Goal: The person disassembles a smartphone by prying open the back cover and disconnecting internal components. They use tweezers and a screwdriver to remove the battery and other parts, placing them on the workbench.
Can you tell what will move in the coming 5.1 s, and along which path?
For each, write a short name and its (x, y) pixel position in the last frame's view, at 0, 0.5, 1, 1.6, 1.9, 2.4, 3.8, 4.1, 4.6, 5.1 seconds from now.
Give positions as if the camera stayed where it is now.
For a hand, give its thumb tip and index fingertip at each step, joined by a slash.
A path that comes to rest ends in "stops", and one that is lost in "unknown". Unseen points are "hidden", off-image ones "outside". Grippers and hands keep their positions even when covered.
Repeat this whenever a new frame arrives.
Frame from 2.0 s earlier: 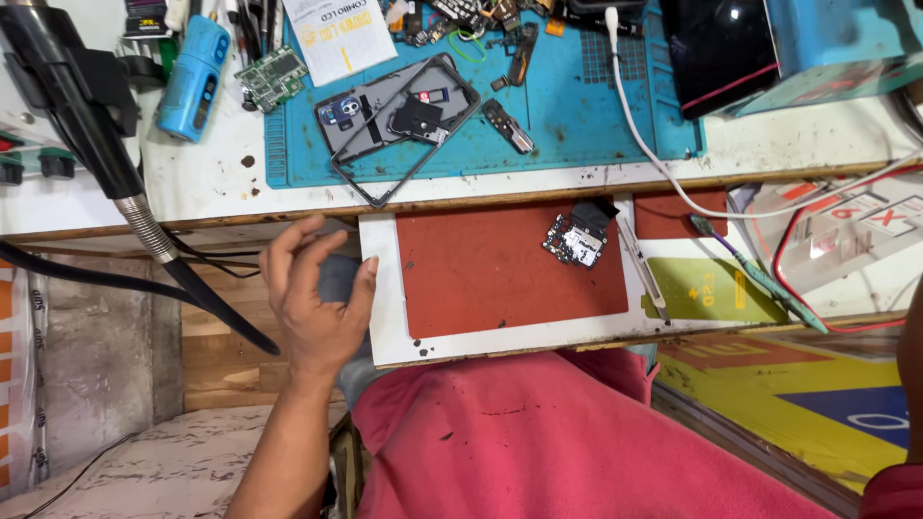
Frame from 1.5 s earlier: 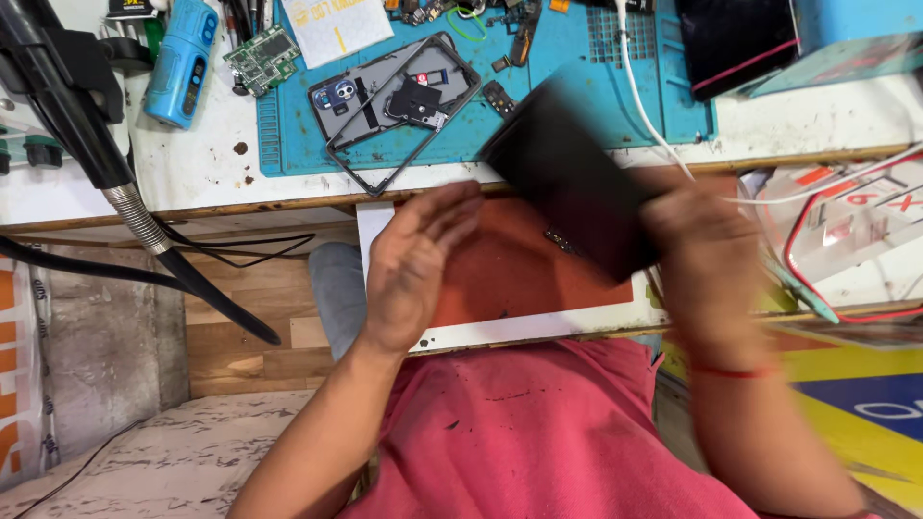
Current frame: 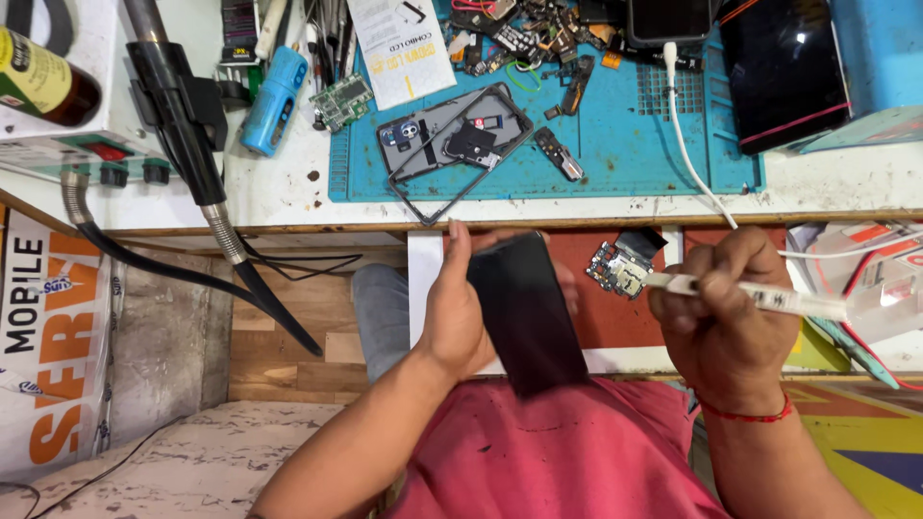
smartphone body with battery: (525, 313) (541, 371) (545, 377) (545, 382) (548, 382) (534, 304) (521, 293) (522, 296) (514, 285) (504, 286)
cracked black phone screen: (528, 314) (543, 374) (546, 380) (547, 385) (549, 387) (534, 308) (531, 295) (530, 299) (518, 289) (506, 291)
white-handled blade tool: (750, 297) (706, 314) (701, 316) (698, 344) (701, 320) (692, 333) (670, 341) (636, 341) (618, 327) (610, 327)
left hand: (453, 225)/(540, 243) (481, 265)/(572, 299) (485, 270)/(572, 308) (484, 286)/(565, 314) (488, 304)/(560, 320) (540, 324)/(528, 268) (558, 311)/(522, 290) (556, 329)/(526, 292) (551, 299)/(506, 282) (521, 291)/(483, 278)
right hand: (735, 276)/(719, 283) (637, 312)/(619, 289) (606, 307)/(619, 294) (601, 313)/(612, 304) (605, 318)/(615, 309) (597, 322)/(607, 310) (612, 325)/(619, 314) (587, 327)/(590, 315) (568, 325)/(570, 317) (565, 328)/(561, 323)

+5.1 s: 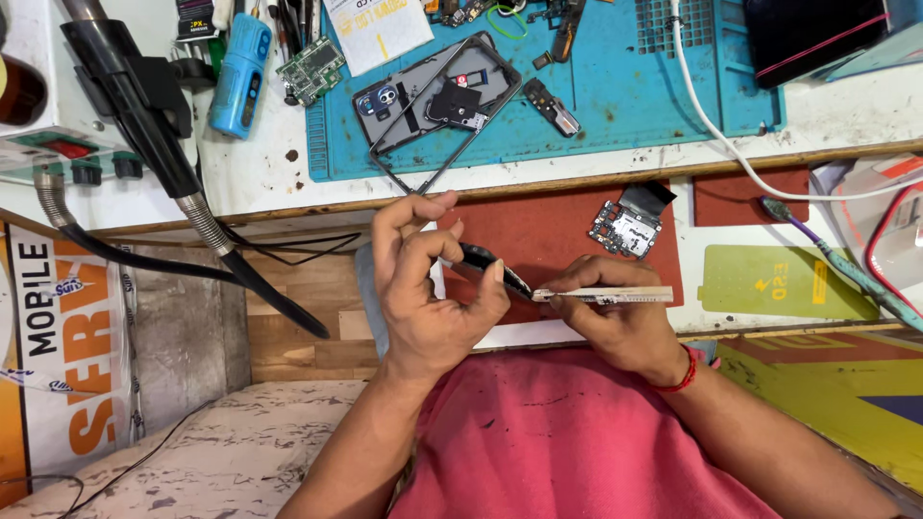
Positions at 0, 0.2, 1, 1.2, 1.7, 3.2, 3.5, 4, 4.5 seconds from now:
smartphone body with battery: (485, 261) (486, 257) (485, 251) (490, 253) (488, 260) (492, 254) (483, 229) (506, 272) (508, 277)
cracked black phone screen: (487, 267) (486, 267) (485, 278) (508, 280) (549, 287) (549, 278) (547, 286) (552, 344) (553, 348)
white-handled blade tool: (603, 296) (605, 282) (692, 264) stops
left hand: (503, 264)/(461, 254) (491, 264)/(464, 245) (520, 278)/(466, 216) (513, 309)/(487, 220) (503, 318)/(514, 247) (509, 309)/(514, 208) (502, 278)/(511, 189) (489, 302)/(528, 240) (476, 304)/(534, 243)
right hand: (559, 299)/(555, 294) (559, 292)/(561, 288) (532, 337)/(536, 279) (523, 293)/(515, 281) (551, 296)/(555, 291) (533, 294)/(505, 280) (527, 268)/(496, 235) (539, 321)/(513, 298) (541, 339)/(519, 305)

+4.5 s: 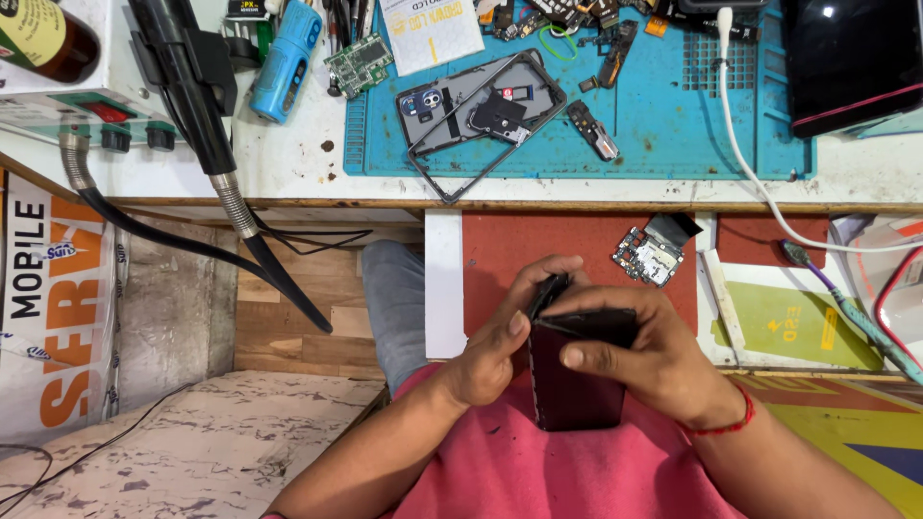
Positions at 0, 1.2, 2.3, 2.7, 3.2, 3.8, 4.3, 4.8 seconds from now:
smartphone body with battery: (548, 294) (550, 282) (523, 271) (503, 309) (521, 333) (563, 322) (535, 309) (532, 308)
cracked black phone screen: (580, 369) (585, 372) (562, 344) (602, 337) (565, 329) (582, 321) (568, 326) (551, 309)
left hand: (519, 317)/(573, 264) (529, 300)/(576, 255) (488, 272)/(546, 243) (435, 264)/(498, 221) (491, 256)/(544, 247) (544, 310)/(565, 271) (554, 303)/(513, 251) (545, 298)/(513, 254)
right hand: (569, 359)/(549, 323) (587, 342)/(556, 302) (566, 361)/(542, 334) (596, 359)/(574, 339) (567, 349)/(560, 290) (589, 341)/(575, 264) (581, 356)/(558, 272) (570, 330)/(556, 280)

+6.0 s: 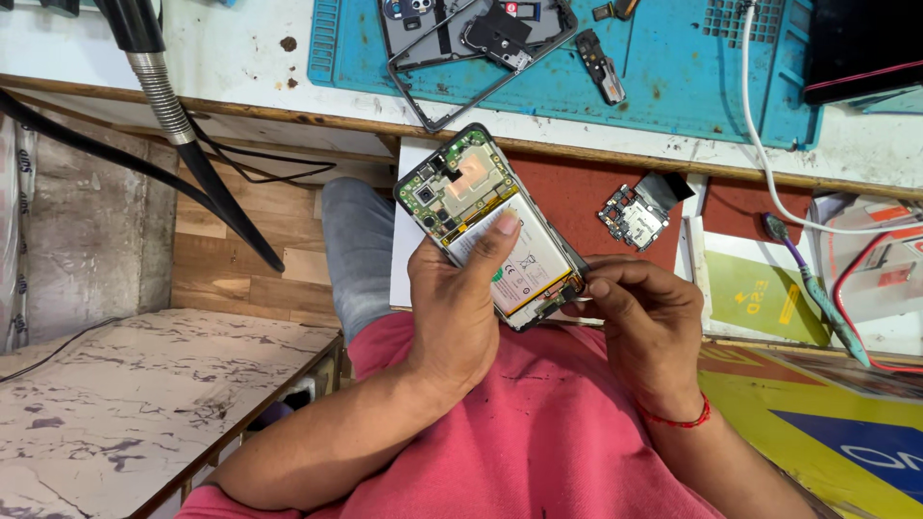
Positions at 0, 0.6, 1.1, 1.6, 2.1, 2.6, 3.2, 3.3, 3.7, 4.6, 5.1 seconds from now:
smartphone body with battery: (487, 228) (490, 236) (479, 242) (486, 242) (474, 256) (452, 252) (459, 251) (462, 251) stops
cracked black phone screen: (531, 202) (466, 144) (506, 186) (498, 182) (446, 181) (442, 181) (454, 174) (457, 173) hidden hidden hidden
white-handled blade tool: (698, 267) (698, 267) (698, 267) (698, 267) (698, 267) (631, 317) (782, 289) (769, 332) (666, 324) (664, 343) (662, 340)
left hand: (505, 226)/(505, 202) (511, 237)/(514, 216) (487, 236)/(491, 212) (478, 232)/(485, 206) (464, 262)/(366, 191) (365, 228)/(483, 192) (364, 214)/(486, 185) (368, 212)/(487, 183) (373, 209)/(488, 180) (373, 215)/(492, 185) (373, 217)/(494, 189)
right hand: (602, 285)/(592, 278) (592, 290)/(584, 273) (593, 295)/(574, 278) (577, 306)/(584, 259) (566, 303)/(571, 254) (605, 302)/(604, 281) (737, 285)/(757, 292) (698, 296)/(725, 308) (630, 327)/(636, 305) (595, 320)/(606, 312) (590, 317)/(598, 307)

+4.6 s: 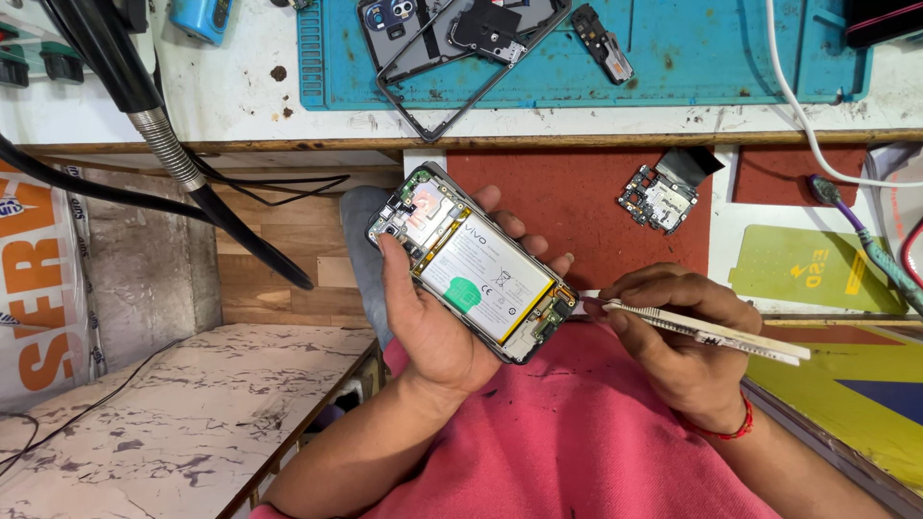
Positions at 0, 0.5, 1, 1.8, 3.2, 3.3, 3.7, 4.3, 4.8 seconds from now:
smartphone body with battery: (472, 265) (473, 265) (467, 262) (472, 265) (475, 275) (475, 275) (470, 262) (506, 257) (515, 280)
cracked black phone screen: hidden hidden (450, 176) (457, 177) (466, 195) (465, 195) (455, 180) (511, 243) (548, 295)
white-handled blade tool: (697, 330) (693, 327) (670, 299) (667, 302) (666, 308) (699, 319) (680, 254) stops
left hand: (376, 236)/(490, 190) (377, 238)/(493, 193) (369, 238)/(494, 193) (339, 277)/(503, 224) (346, 298)/(501, 241) (350, 289)/(501, 239) (355, 259)/(490, 212) (525, 280)/(472, 190) (551, 360)/(539, 239)
right hand: (616, 315)/(627, 305) (612, 311)/(619, 301) (617, 298)/(617, 288) (620, 305)/(620, 296) (618, 316)/(620, 309) (641, 320)/(643, 316) (657, 310)/(684, 268) (562, 323)/(570, 283) (570, 385)/(573, 297)

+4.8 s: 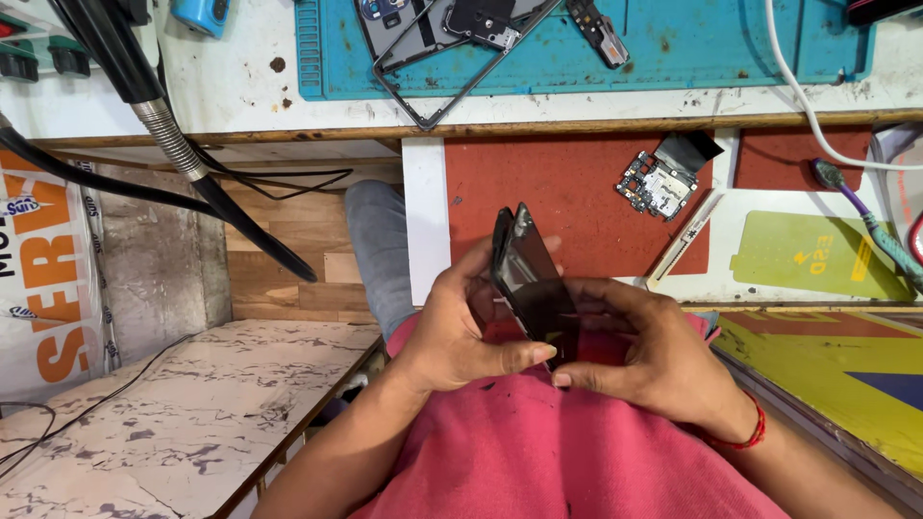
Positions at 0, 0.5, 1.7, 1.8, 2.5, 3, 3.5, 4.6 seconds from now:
smartphone body with battery: (508, 274) (529, 288) (540, 305) (539, 301) (484, 254) (482, 227) (476, 218) (462, 262)
cracked black phone screen: (541, 288) (591, 269) (611, 289) (596, 280) (766, 202) (782, 212) (762, 226) (762, 226)
left hand: (543, 354)/(532, 232) (544, 309)/(523, 219) (543, 324)/(537, 232) (552, 328)/(553, 245) (424, 263)/(526, 195) (489, 239)/(487, 165) (486, 219)/(443, 165) (519, 278)/(513, 237)
right hand: (566, 380)/(569, 292) (590, 345)/(569, 290) (590, 393)/(557, 302) (590, 377)/(565, 292) (762, 279)/(779, 256) (802, 273)/(819, 258) (620, 329)/(637, 270) (572, 287)/(602, 265)

